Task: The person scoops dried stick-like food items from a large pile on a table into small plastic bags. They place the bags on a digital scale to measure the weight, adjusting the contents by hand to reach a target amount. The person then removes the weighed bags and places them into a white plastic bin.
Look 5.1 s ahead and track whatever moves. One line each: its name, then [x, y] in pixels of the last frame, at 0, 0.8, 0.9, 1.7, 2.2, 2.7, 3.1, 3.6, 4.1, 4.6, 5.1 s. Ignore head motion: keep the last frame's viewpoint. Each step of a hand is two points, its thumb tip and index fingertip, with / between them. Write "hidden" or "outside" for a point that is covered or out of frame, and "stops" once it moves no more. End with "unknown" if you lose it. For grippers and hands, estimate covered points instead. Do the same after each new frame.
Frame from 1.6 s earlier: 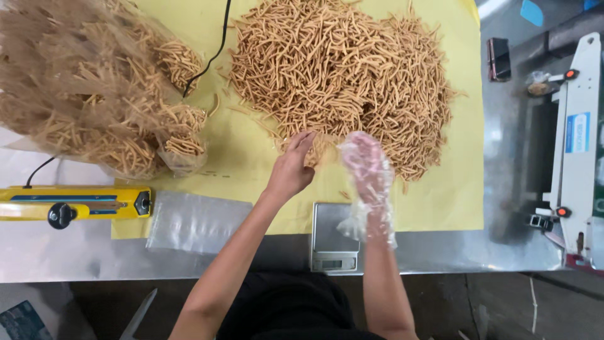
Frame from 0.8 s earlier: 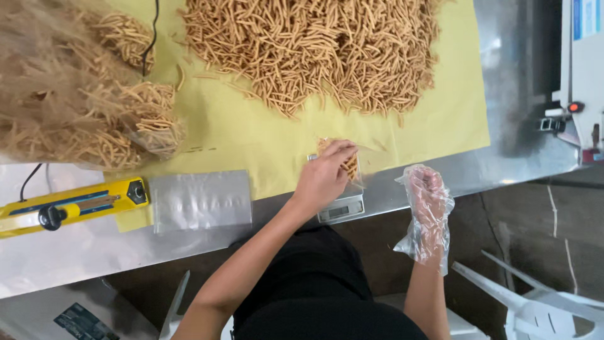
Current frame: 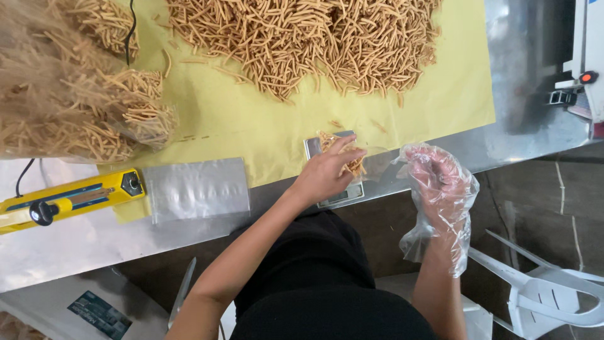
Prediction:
small clear plastic bag: [347, 157] [335, 159] [335, 159] [335, 159] [335, 159] [335, 159] [335, 159] [344, 163] [351, 152] stops
small bunch of snack sticks: hidden hidden hidden hidden [415, 144] [389, 15] hidden hidden hidden hidden hidden
left hand: [346, 174]/[361, 150] [285, 185]/[285, 169] [285, 186]/[284, 170] [284, 189]/[283, 172] [282, 189]/[280, 172] [285, 190]/[282, 174] [297, 186]/[298, 168] [335, 163]/[340, 142] [307, 176]/[308, 156] [306, 188]/[303, 170] [315, 177]/[313, 161]
right hand: [412, 162]/[418, 150] [372, 172]/[369, 161] [355, 168]/[354, 158] [334, 164]/[339, 152] [407, 151]/[410, 137] outside [389, 164]/[390, 154] [425, 171]/[432, 162] [408, 110]/[412, 98] [386, 119]/[391, 118] [384, 142]/[385, 140]

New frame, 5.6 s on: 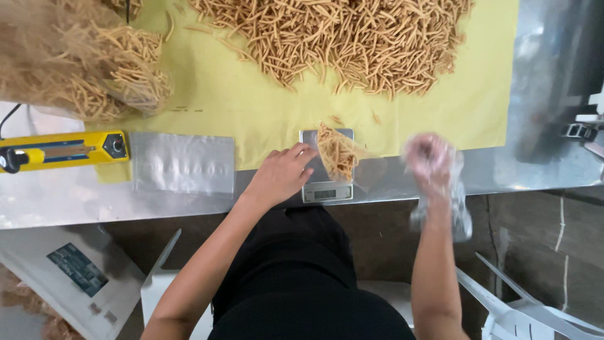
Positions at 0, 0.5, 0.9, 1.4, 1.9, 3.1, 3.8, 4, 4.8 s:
small clear plastic bag: [338, 154] [338, 154] [338, 154] [338, 154] [346, 153] outside hidden hidden hidden
left hand: [308, 171]/[312, 153] [281, 181]/[283, 162] [278, 180]/[278, 161] [311, 171]/[315, 151] [350, 179]/[352, 174] outside outside [186, 131]/[181, 131] [234, 175]/[230, 164]
right hand: [408, 144]/[409, 142] [353, 105]/[356, 105] [330, 119]/[331, 117] [388, 117]/[389, 115] [377, 192]/[383, 174] [315, 154]/[319, 141] [290, 139]/[294, 130] [272, 145]/[276, 133] [235, 145]/[235, 132]

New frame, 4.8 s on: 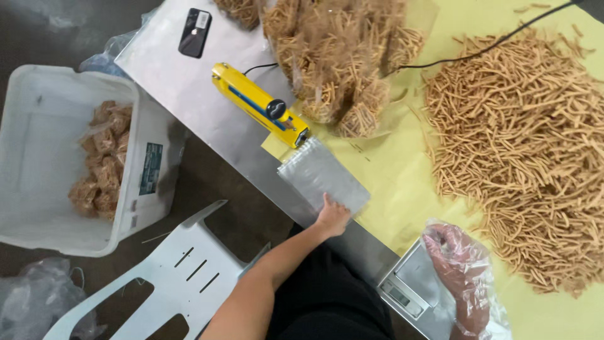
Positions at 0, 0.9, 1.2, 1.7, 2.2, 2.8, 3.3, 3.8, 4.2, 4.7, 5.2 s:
small clear plastic bag: hidden [353, 182] [362, 168] [438, 131] [464, 118] [462, 152] [475, 145] [455, 146] [446, 155] [473, 150] [442, 131]
handful of snack sticks: hidden hidden hidden hidden [495, 178] [533, 184] [525, 169] [509, 163] [482, 174] hidden hidden
left hand: [341, 224]/[343, 213] [347, 178]/[351, 176] [372, 164]/[360, 153] [441, 144]/[441, 145] [449, 145]/[473, 126] [474, 183]/[494, 153] [491, 187]/[511, 140] [488, 188]/[495, 140] [469, 188]/[487, 147] [457, 178]/[487, 134] [425, 177]/[452, 138]
right hand: [426, 238]/[433, 230] [461, 228]/[454, 225] [445, 212]/[423, 204] [501, 178]/[489, 143] [515, 201]/[511, 177] [583, 207]/[576, 187] [585, 199]/[562, 165] [586, 189]/[551, 153] [555, 197]/[515, 164] [572, 198]/[561, 153] [419, 109]/[431, 84]

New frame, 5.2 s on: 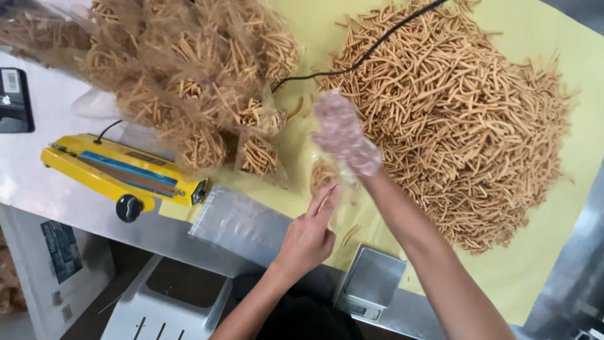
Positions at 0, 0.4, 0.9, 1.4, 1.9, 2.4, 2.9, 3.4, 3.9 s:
small clear plastic bag: [326, 178] [308, 184] [320, 173] [334, 175] [345, 181] [363, 168] [372, 188] [361, 222] [423, 320]
handful of snack sticks: hidden hidden hidden hidden [415, 170] [433, 206] [417, 218] hidden hidden
left hand: [325, 232]/[336, 186] [303, 216]/[318, 194] [315, 214]/[335, 184] [336, 193]/[350, 165] [346, 200]/[359, 161] [374, 203]/[382, 163] [371, 215]/[387, 181] [355, 238]/[377, 215] [408, 333]/[438, 309]
right hand: [311, 129]/[313, 100] [324, 121]/[327, 100] [369, 218]/[351, 208] [396, 173]/[374, 151] [438, 181]/[427, 161] [462, 235]/[466, 214] [484, 222]/[469, 188] [430, 291]/[432, 280] outside

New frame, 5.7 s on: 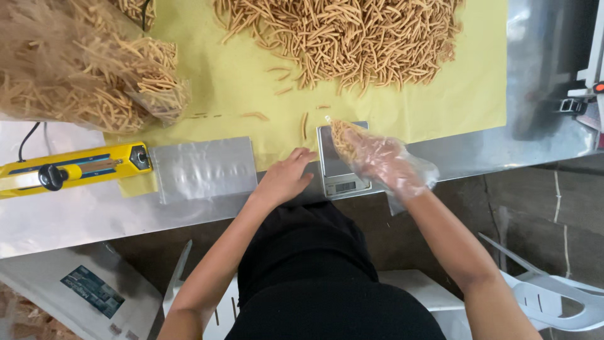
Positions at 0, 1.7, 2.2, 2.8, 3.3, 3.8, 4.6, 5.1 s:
small clear plastic bag: [347, 142] [347, 142] [347, 142] [357, 152] [97, 83] outside hidden hidden
left hand: [310, 177]/[313, 154] [288, 190]/[285, 168] [291, 199]/[289, 177] [358, 143]/[368, 130] unknown
right hand: [359, 147]/[354, 132] [443, 38]/[452, 21] unknown

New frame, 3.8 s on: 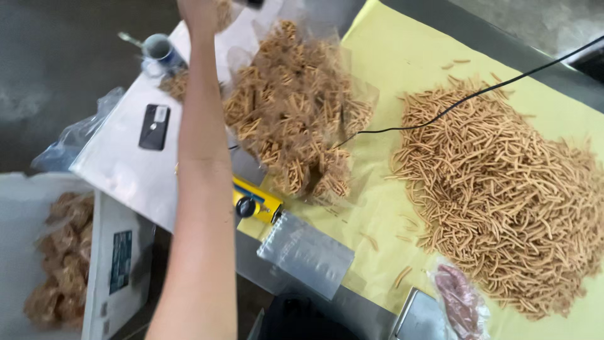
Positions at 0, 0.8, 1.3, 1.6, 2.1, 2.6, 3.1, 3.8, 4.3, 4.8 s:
small clear plastic bag: hidden hidden [327, 248] [323, 295] [315, 271] [358, 207] [428, 139] [414, 165] [432, 176] [438, 182]
left hand: outside [345, 278]/[338, 263] [322, 245]/[320, 244] [320, 328]/[309, 314] [316, 279]/[312, 261] [337, 221]/[348, 219] [416, 180]/[435, 158] [407, 176]/[422, 163] [435, 200]/[450, 167] [424, 196]/[434, 156]
right hand: [433, 267]/[436, 253] [425, 267]/[431, 254] [435, 287]/[441, 275] [402, 298]/[388, 275] [363, 255]/[351, 255] [402, 175]/[378, 156] [452, 157]/[443, 132] [481, 199]/[475, 189] [502, 195]/[497, 181] [486, 278]/[458, 267]

